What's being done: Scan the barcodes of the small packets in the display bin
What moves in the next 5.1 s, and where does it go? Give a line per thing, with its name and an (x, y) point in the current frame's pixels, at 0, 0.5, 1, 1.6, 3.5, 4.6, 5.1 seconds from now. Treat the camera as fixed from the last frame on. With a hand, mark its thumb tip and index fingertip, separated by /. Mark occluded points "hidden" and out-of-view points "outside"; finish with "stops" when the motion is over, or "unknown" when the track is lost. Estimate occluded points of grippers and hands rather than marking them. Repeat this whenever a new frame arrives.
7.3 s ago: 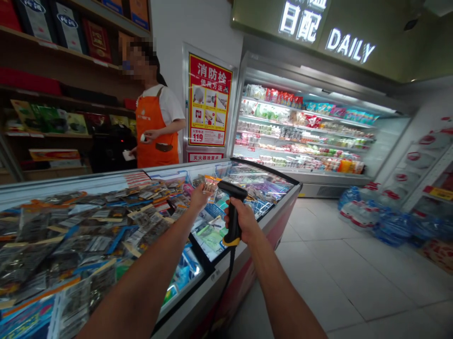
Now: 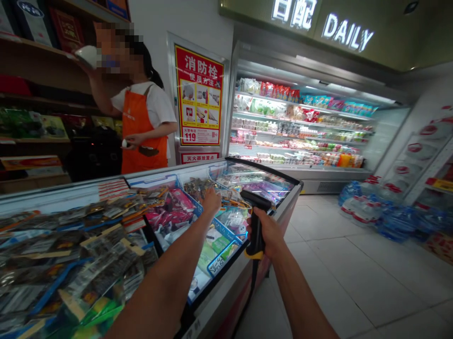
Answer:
black and yellow barcode scanner: (256, 222) (203, 254) (202, 259) (209, 253) (255, 231) (192, 265) (208, 249)
small snack packet with blue edge: hidden (148, 265) (151, 250) (159, 219) hidden hidden hidden
small clear snack packet with orange edge: hidden hidden hidden hidden hidden (134, 225) (185, 201)
left hand: (219, 194)/(218, 190) (161, 228)/(162, 217) (169, 251)/(158, 228) (147, 213)/(141, 216) unknown
right hand: (253, 208)/(250, 213) (197, 233)/(196, 242) (195, 235)/(196, 242) (204, 229)/(204, 240) (252, 214)/(249, 220) (186, 239)/(186, 246) (204, 224)/(203, 233)

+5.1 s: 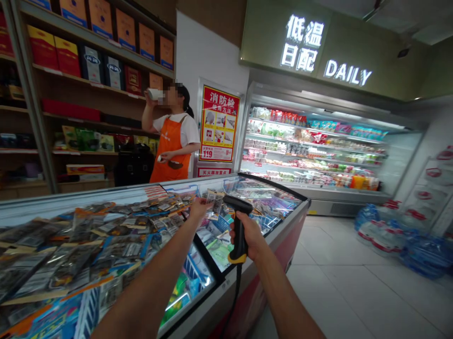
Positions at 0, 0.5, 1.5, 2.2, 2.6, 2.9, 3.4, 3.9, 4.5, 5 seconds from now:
black and yellow barcode scanner: (239, 227) (270, 227) (242, 238) (239, 235) (243, 231) (253, 227) (274, 229) (233, 238) (235, 240) (240, 236)
small clear snack packet with orange edge: (214, 202) (242, 220) hidden hidden hidden hidden hidden hidden hidden hidden
small clear snack packet with tan edge: hidden hidden (173, 226) (210, 211) (221, 209) (226, 210) (250, 222) hidden hidden hidden
left hand: (213, 204)/(210, 203) (245, 221)/(241, 218) (181, 222)/(173, 216) (207, 216)/(207, 206) (221, 215)/(219, 205) (225, 215)/(224, 206) (246, 222)/(246, 216) (157, 288)/(171, 256) (178, 256)/(181, 241) (183, 226)/(192, 223)
right hand: (236, 210)/(234, 218) (269, 213)/(267, 219) (239, 222)/(237, 229) (236, 217)/(233, 225) (241, 215)/(238, 223) (251, 213)/(248, 219) (272, 216)/(269, 221) (230, 223)/(228, 229) (230, 223)/(229, 229) (236, 222)/(235, 228)

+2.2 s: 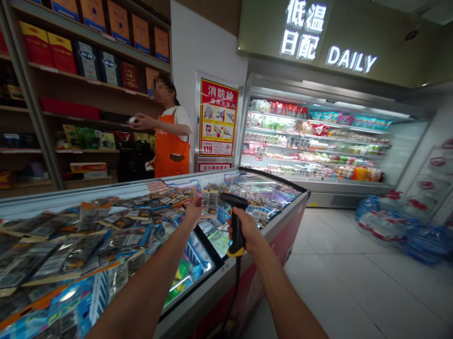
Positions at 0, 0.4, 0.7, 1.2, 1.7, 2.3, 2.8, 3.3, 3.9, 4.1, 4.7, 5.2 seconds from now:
black and yellow barcode scanner: (236, 222) (240, 219) (249, 215) (271, 217) (230, 226) (232, 227) (237, 224) (235, 224) (243, 221) (242, 219) (249, 217) (256, 218)
small clear snack packet with tan edge: (210, 202) (221, 201) (225, 201) (248, 212) hidden hidden hidden hidden hidden hidden hidden hidden
small dark snack packet with blue edge: hidden hidden hidden hidden hidden hidden (180, 234) (196, 220) (218, 205) (224, 202) (228, 202) (232, 202)
left hand: (207, 207)/(206, 197) (220, 206)/(218, 197) (224, 206)/(223, 198) (244, 213)/(245, 207) (160, 269)/(172, 242) (180, 243)/(182, 230) (184, 217)/(192, 214) (201, 214)/(197, 214) unknown
right hand: (233, 206)/(230, 213) (238, 204)/(235, 212) (247, 202)/(245, 208) (268, 205)/(266, 210) (227, 211)/(225, 217) (227, 211)/(226, 217) (233, 211)/(233, 217) (232, 211)/(231, 216) (240, 206)/(238, 212) (240, 205)/(238, 211) (246, 203)/(243, 209) (253, 203)/(251, 210)

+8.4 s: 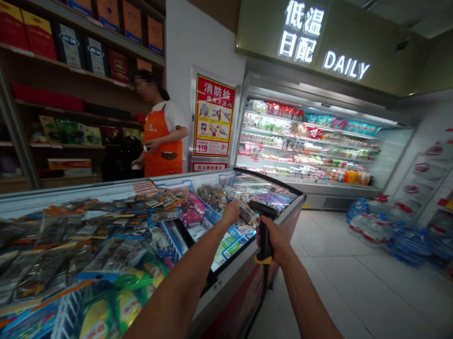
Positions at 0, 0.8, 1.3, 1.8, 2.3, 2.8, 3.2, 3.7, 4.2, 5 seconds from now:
black and yellow barcode scanner: (264, 231) (226, 236) (227, 233) (231, 235) (231, 232) (236, 227) (250, 225) (222, 233) (206, 245) (214, 245)
small snack packet with blue edge: hidden (174, 215) (190, 205) (203, 196) (208, 192) (217, 203) (224, 211) hidden hidden hidden
small clear snack packet: hidden hidden hidden hidden hidden hidden hidden hidden (121, 261) (187, 198)
left hand: (235, 211)/(240, 202) (183, 217)/(184, 213) unknown
right hand: (260, 215)/(258, 221) (222, 219)/(222, 226) (224, 216)/(222, 223) (226, 219)/(226, 224) (227, 216)/(227, 222) (233, 211)/(231, 218) (248, 210)/(246, 217) (219, 216)/(218, 224) (201, 226)/(200, 234) (208, 225)/(208, 233)

